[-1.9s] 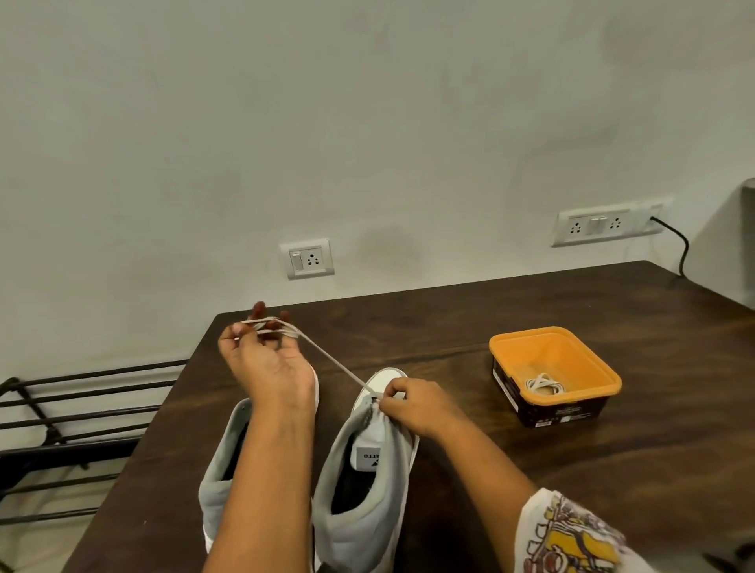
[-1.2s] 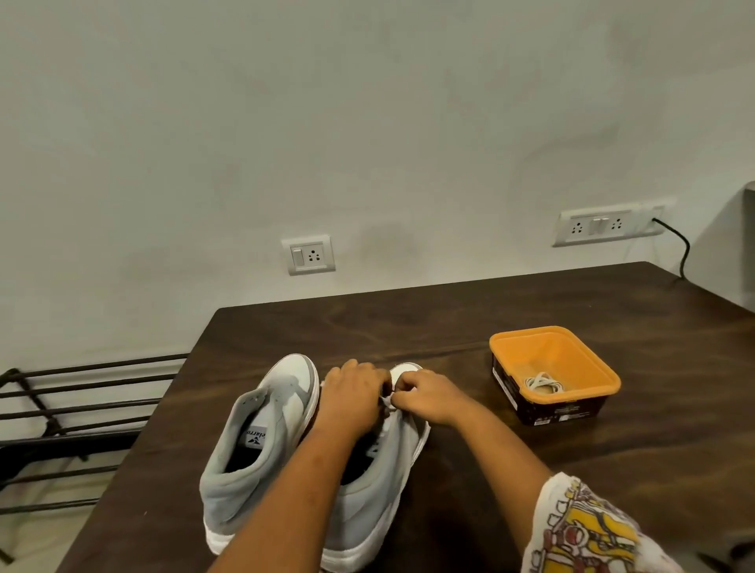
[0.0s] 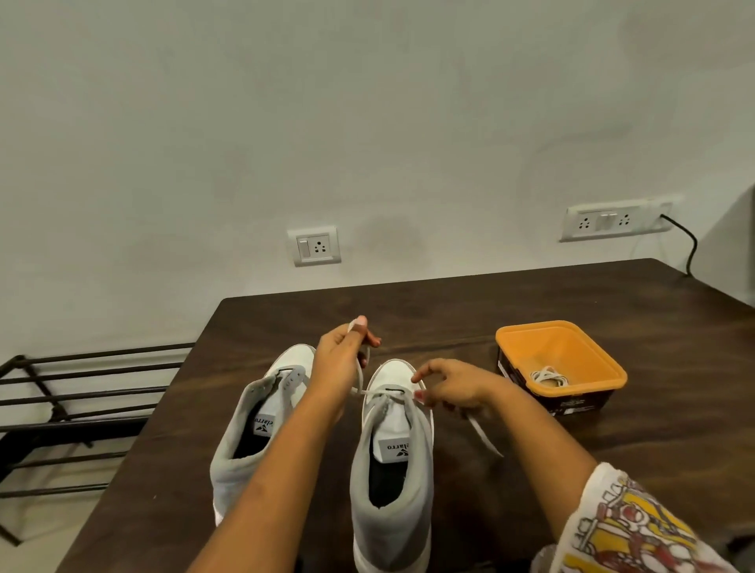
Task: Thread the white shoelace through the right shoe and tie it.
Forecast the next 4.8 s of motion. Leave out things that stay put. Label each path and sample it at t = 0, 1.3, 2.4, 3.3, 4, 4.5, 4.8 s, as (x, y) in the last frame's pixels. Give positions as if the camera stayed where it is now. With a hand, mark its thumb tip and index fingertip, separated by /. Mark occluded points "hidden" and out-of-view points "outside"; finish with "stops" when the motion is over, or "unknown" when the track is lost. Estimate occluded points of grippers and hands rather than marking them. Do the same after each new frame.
white shoelace: (392, 395) (426, 378) (447, 450) (481, 450) (491, 456) stops
left hand: (360, 314)/(379, 342) (343, 326)/(357, 314) (368, 397)/(373, 401) (360, 409)/(372, 401) (366, 409)/(382, 401) stops
right hand: (419, 394)/(410, 387) (479, 336)/(472, 333) (393, 388)/(388, 391) (397, 384)/(395, 381) (408, 392)/(407, 387) stops

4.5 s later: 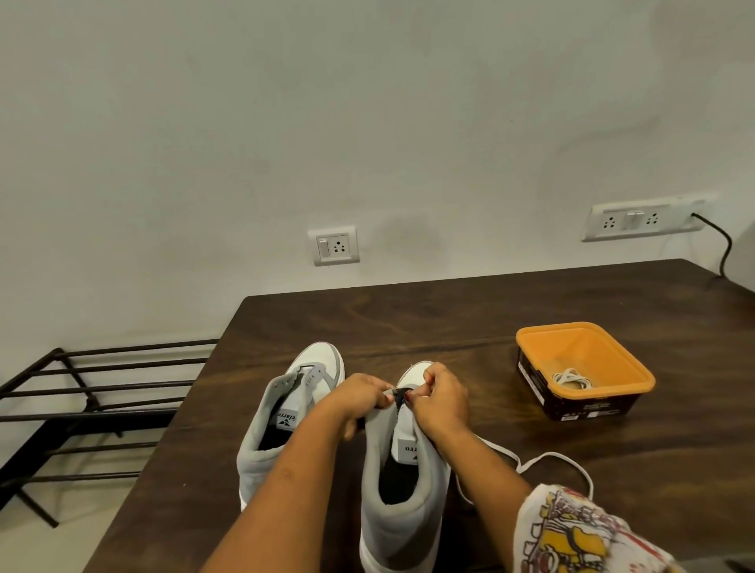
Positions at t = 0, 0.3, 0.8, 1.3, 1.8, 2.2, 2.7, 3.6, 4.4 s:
white shoelace: (513, 457) (514, 460) (516, 460) (517, 460) (516, 458) (520, 461) (520, 460) (407, 386) (469, 432)
left hand: (384, 404)/(401, 400) (383, 405)/(401, 399) (387, 404)/(407, 401) (389, 410)/(401, 413) (390, 396)/(400, 397) (393, 399)/(405, 398) (401, 383)/(394, 405) (383, 373)/(395, 370) (405, 376)/(413, 391)
right hand: (423, 392)/(426, 389) (425, 390)/(426, 388) (430, 391)/(429, 379) (417, 400)/(425, 385) (419, 397)/(424, 386) (415, 395)/(431, 391) (424, 391)/(421, 385) (420, 389)/(408, 388) (423, 404)/(420, 390)

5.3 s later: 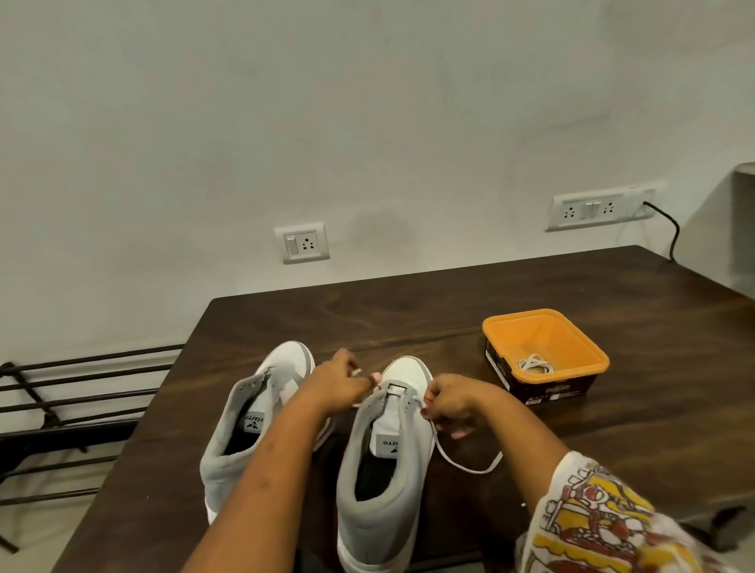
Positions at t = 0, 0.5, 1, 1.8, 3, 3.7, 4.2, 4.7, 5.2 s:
grey and white sneaker: (382, 461) (389, 456) (398, 458) (387, 456) (381, 458) (383, 458) (382, 458) (384, 458) (396, 456)
white shoelace: (432, 425) (437, 352) (441, 318) (448, 394) (391, 380) (388, 380) (379, 385) stops
left hand: (377, 374)/(357, 368) (407, 408)/(397, 392) (432, 309)/(456, 312) (372, 391)/(374, 398) (364, 395)/(370, 392) (367, 396)/(374, 394) (373, 393)/(376, 390) (365, 389)/(376, 391) (372, 385)/(376, 388)
right hand: (423, 412)/(426, 411) (452, 336)/(442, 340) (475, 341)/(467, 352) (429, 338)/(419, 349) (378, 384)/(377, 386) (389, 387)/(381, 381) (387, 379)/(392, 363) (387, 383)/(386, 369) (385, 384)/(373, 380)

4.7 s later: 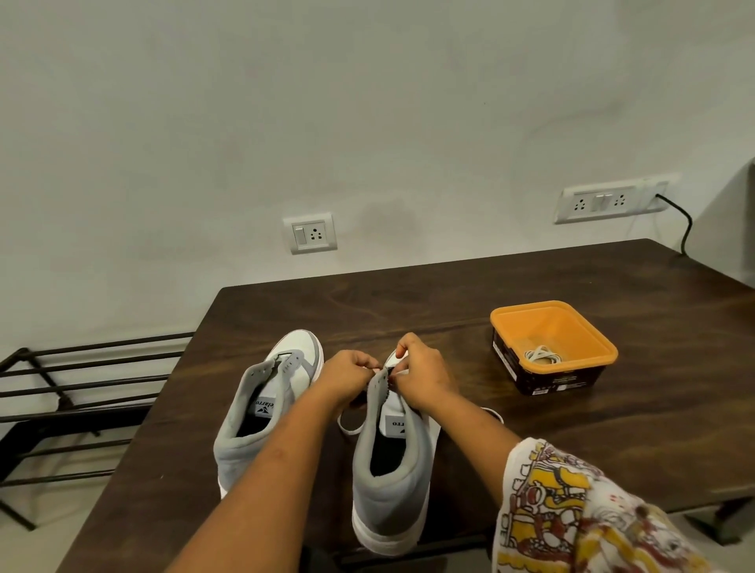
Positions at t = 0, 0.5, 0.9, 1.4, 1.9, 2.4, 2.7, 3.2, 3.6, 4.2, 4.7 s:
white shoelace: (389, 371) (386, 369) (353, 356) (363, 415) (344, 349) (352, 387) (369, 388) (369, 403) (369, 394) (378, 376) (404, 374)
left hand: (374, 376)/(385, 378) (381, 373)/(384, 376) (276, 321)/(281, 311) (390, 364)/(391, 382) (248, 308)/(265, 305) (296, 325)/(305, 340) (366, 390)/(368, 364) (370, 353)/(371, 362) (378, 309)/(390, 302) (348, 375)/(341, 367) (411, 343)/(416, 345)
right hand: (395, 372)/(395, 358) (393, 372)/(381, 368) (396, 372)/(386, 370) (398, 371)/(387, 367) (396, 373)/(387, 370) (402, 369)/(387, 373) (407, 369)/(388, 370) (402, 368)/(393, 362) (419, 343)/(403, 344) (450, 346)/(437, 347) (424, 339)/(408, 338)

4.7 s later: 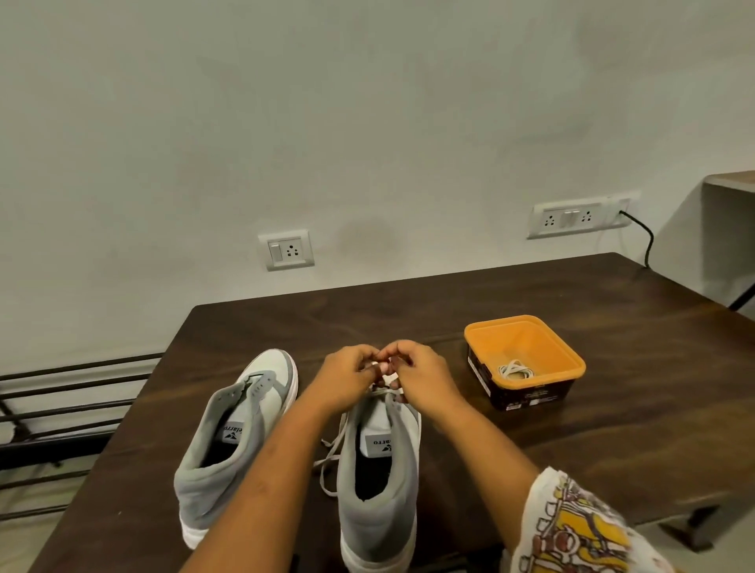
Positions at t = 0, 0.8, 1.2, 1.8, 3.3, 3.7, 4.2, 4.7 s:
grey and white sneaker: (379, 462) (386, 462) (397, 465) (378, 465) stops
white shoelace: (375, 393) (322, 428) (319, 420) (388, 384) (418, 411) (422, 426) (396, 402) (324, 460)
left hand: (382, 362)/(388, 363) (383, 378)/(386, 356) (388, 391)/(389, 367) (373, 388)/(377, 370) (365, 402)/(359, 386) (404, 396)/(386, 395) (379, 415)/(367, 385) (341, 412)/(349, 407)
right hand: (396, 358)/(379, 357) (415, 415)/(396, 418) (418, 420)/(406, 418) (403, 392)/(388, 398) (490, 320)/(482, 311) (438, 345)/(424, 342) (391, 380)/(381, 383) (362, 397)/(351, 398)

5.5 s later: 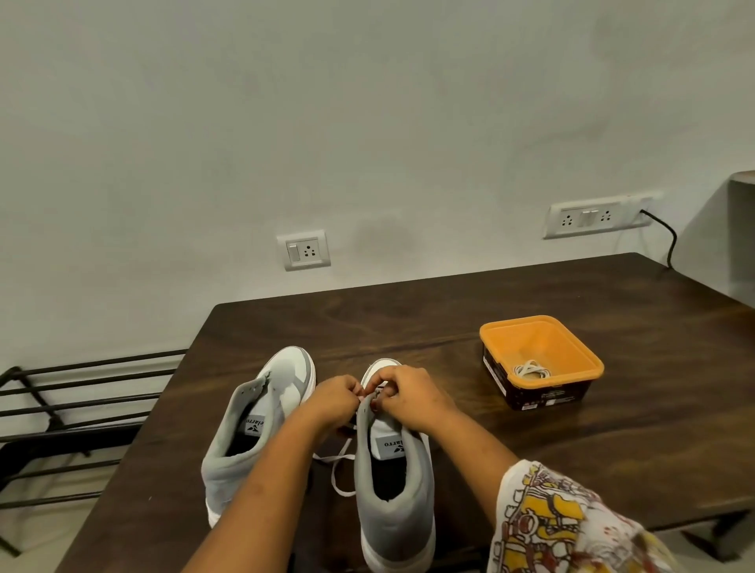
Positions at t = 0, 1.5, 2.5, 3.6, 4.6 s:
white shoelace: (342, 455) (347, 444) (340, 445) (353, 421) (321, 444)
left hand: (360, 403)/(361, 404) (324, 446)/(331, 451) (358, 385)/(359, 386) (372, 346)/(380, 337) (389, 383)/(391, 380)
right hand: (380, 397)/(363, 394) (372, 425)/(400, 358) (379, 421)/(400, 355) (403, 356)/(399, 354) (426, 428)/(402, 419)

